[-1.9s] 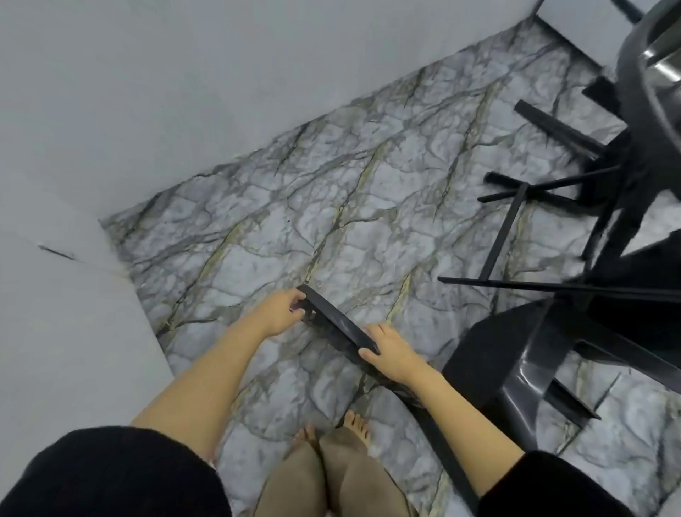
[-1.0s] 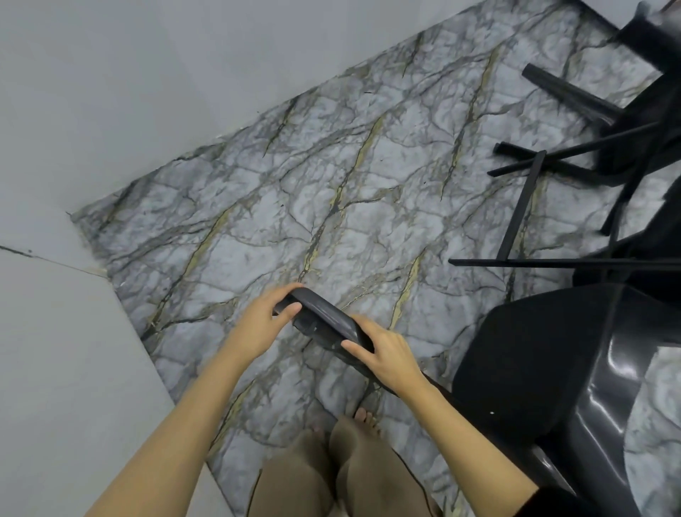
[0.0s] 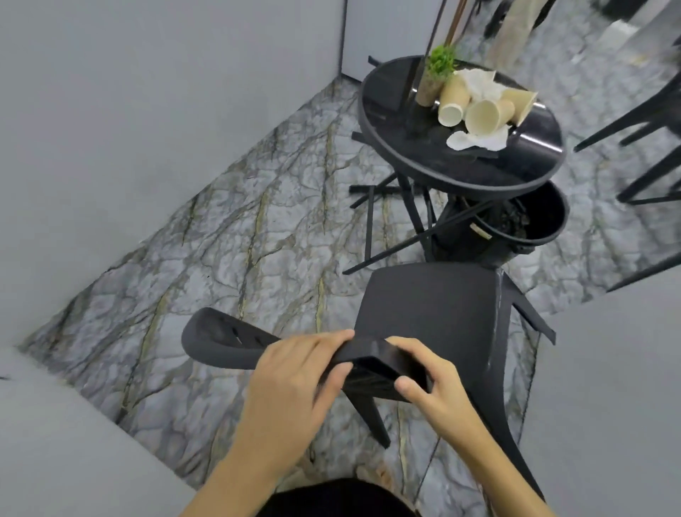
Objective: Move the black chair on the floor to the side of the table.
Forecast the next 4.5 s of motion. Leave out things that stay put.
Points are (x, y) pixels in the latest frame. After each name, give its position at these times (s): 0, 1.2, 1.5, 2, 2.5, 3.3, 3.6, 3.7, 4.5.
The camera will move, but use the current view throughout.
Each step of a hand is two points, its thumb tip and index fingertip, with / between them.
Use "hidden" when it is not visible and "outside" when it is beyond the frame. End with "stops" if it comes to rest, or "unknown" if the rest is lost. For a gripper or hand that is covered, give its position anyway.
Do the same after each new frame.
black plastic chair: (410, 357) (469, 367) (468, 346) (488, 380) (495, 415) (511, 327) (506, 318) (507, 322) (466, 327)
left hand: (353, 358)/(358, 336) (400, 347)/(371, 332) (463, 347)/(410, 325) (601, 460)/(531, 414) (369, 343)/(382, 320) (432, 247)/(429, 254) (444, 273)/(443, 277) (449, 289)/(447, 292) (348, 255)/(332, 233)
right hand: (400, 376)/(384, 346) (599, 337)/(541, 321) (656, 307)/(607, 336) outside/(623, 421) outside/(615, 460) outside outside outside (403, 258)/(395, 232)

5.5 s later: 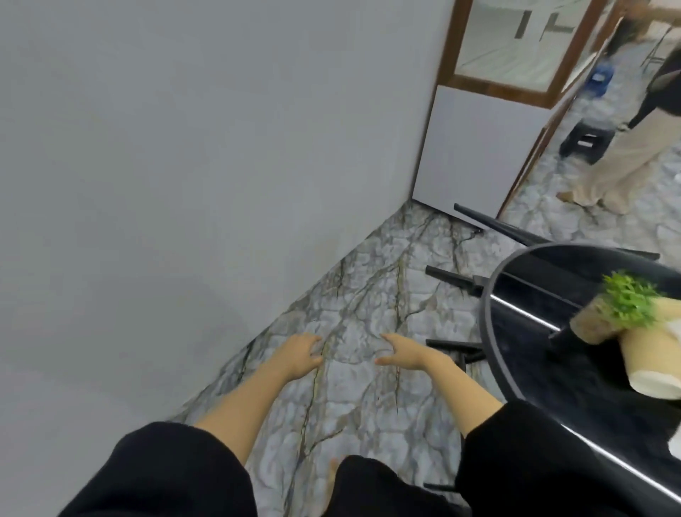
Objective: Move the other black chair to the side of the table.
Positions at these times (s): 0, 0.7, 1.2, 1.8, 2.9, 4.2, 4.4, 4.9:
black plastic chair: (500, 250) (500, 250) (500, 250) (500, 250) (500, 250) (512, 287) (517, 275) (600, 239)
left hand: (322, 358)/(319, 343) (357, 185)/(357, 190) (402, 144)/(404, 148) (490, 127)/(495, 132) (673, 195)/(673, 206) (667, 243)/(657, 251) (673, 231)/(666, 238) outside
right hand: (373, 358)/(382, 332) (389, 198)/(398, 195) (435, 161)/(442, 161) (517, 147)/(526, 152) (641, 205)/(647, 219) (656, 245)/(639, 255) (665, 230)/(649, 241) outside

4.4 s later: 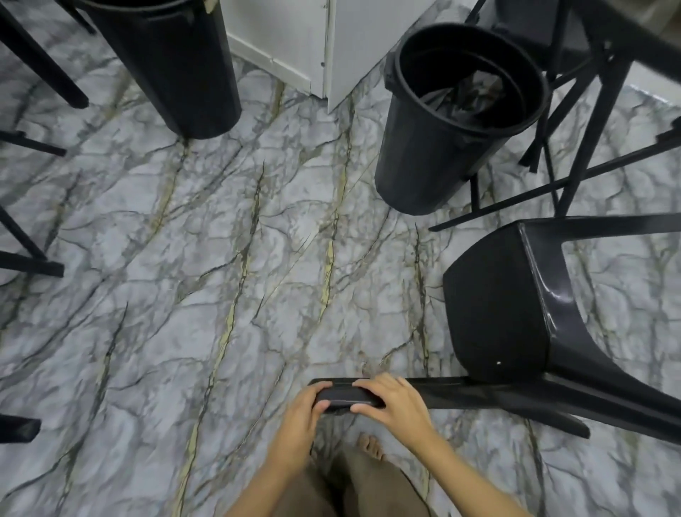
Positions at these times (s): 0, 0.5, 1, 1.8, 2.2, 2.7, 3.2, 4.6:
black plastic chair: (505, 368) (529, 391) (674, 475) outside outside outside outside outside

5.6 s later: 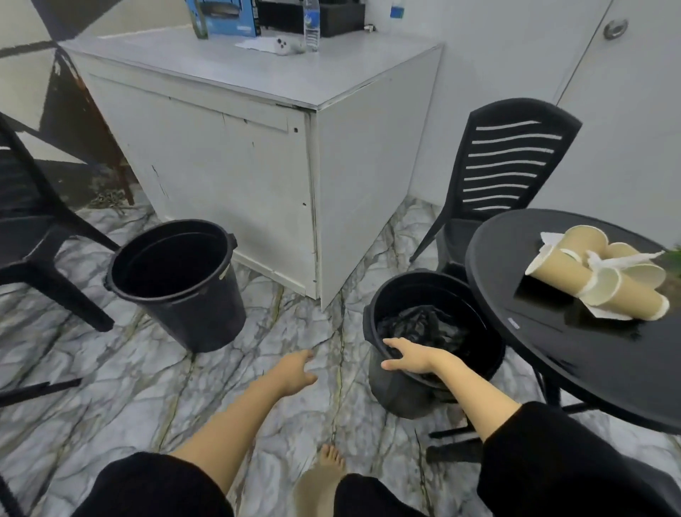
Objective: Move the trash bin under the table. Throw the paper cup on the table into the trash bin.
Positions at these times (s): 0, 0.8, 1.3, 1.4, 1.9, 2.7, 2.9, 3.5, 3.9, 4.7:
brown paper cup: (582, 243) (582, 243) (582, 243) (582, 243) (578, 269) (570, 304) (529, 308) (404, 313) stops
brown paper cup: (559, 271) (559, 271) (559, 271) (559, 271) (554, 299) (533, 353) (505, 367) (408, 344) stops
brown paper cup: (630, 263) (630, 263) (630, 263) (630, 263) (630, 263) (630, 263) (630, 263) (630, 263) (630, 263) (624, 295)
brown paper cup: (628, 295) (628, 295) (628, 295) (628, 295) (628, 295) (628, 295) (628, 295) (628, 295) (628, 295) (619, 338)
left hand: (317, 373)/(310, 349) (417, 221)/(428, 217) (489, 216)/(506, 217) (505, 216)/(521, 217) (577, 220)/(597, 223) (552, 216)/(559, 220) (506, 215)/(509, 217) (462, 224)/(471, 230) (542, 218)/(552, 224) (636, 264)/(647, 278)
right hand: (380, 362)/(385, 335) (443, 232)/(460, 229) (504, 227)/(527, 225) (513, 230)/(536, 226) (549, 252)/(567, 249) (542, 247)/(541, 245) (503, 252)/(503, 248) (471, 247)/(478, 247) (556, 247)/(566, 246) (614, 285)/(639, 287)

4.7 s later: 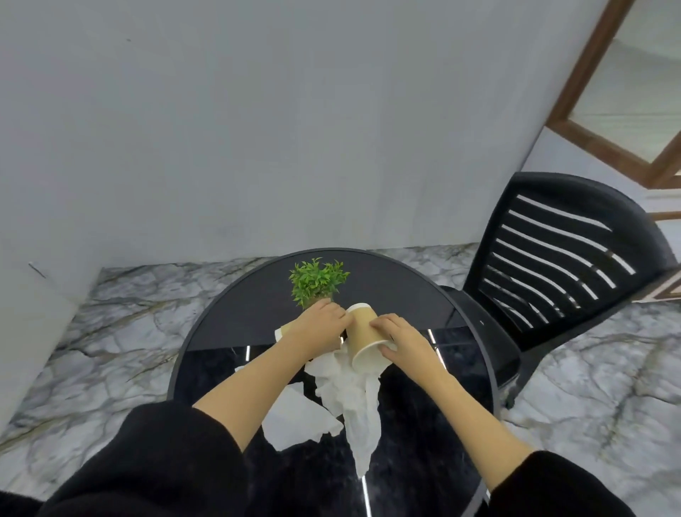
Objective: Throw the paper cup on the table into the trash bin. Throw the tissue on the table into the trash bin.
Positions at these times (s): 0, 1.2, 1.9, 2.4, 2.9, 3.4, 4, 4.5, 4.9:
brown paper cup: (298, 333) (374, 455) outside stops
brown paper cup: (367, 336) (441, 437) outside stops
white tissue: (295, 418) (295, 418) (295, 418) (278, 400) (286, 392) (308, 440) outside outside outside
crumpled white tissues: (353, 400) (353, 400) (353, 400) (362, 400) (359, 402) (381, 448) outside outside outside
left hand: (337, 327)/(343, 318) outside outside (317, 449)/(318, 414) (298, 414)/(308, 401) (352, 495)/(356, 482) outside outside outside
right hand: (381, 346)/(371, 325) outside outside/(439, 514) (375, 421)/(357, 384) (362, 409)/(348, 385) (412, 470)/(400, 456) outside outside outside

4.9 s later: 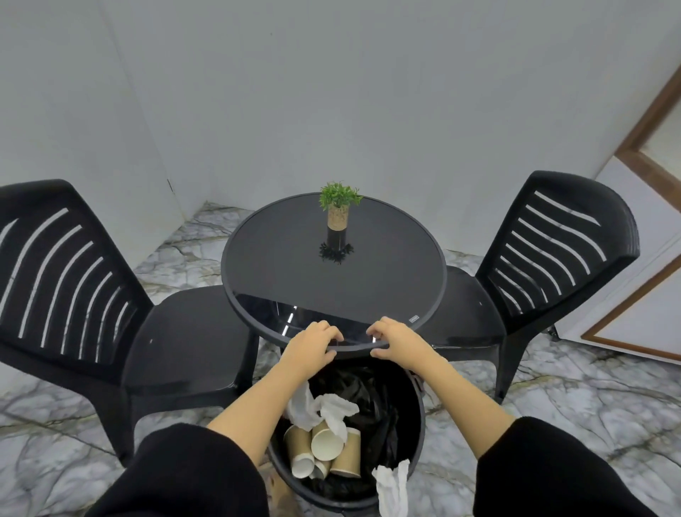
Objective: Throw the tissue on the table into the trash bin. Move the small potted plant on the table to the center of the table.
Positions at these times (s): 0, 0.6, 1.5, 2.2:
small potted plant: (338, 205) (338, 205) (340, 203) (341, 228)
left hand: (335, 347)/(342, 334) (316, 278)/(319, 264) (311, 278)/(310, 267) (311, 278)/(310, 268)
right hand: (371, 352)/(368, 333) (345, 272)/(345, 260) (330, 220)/(347, 210) (329, 246)/(344, 236)

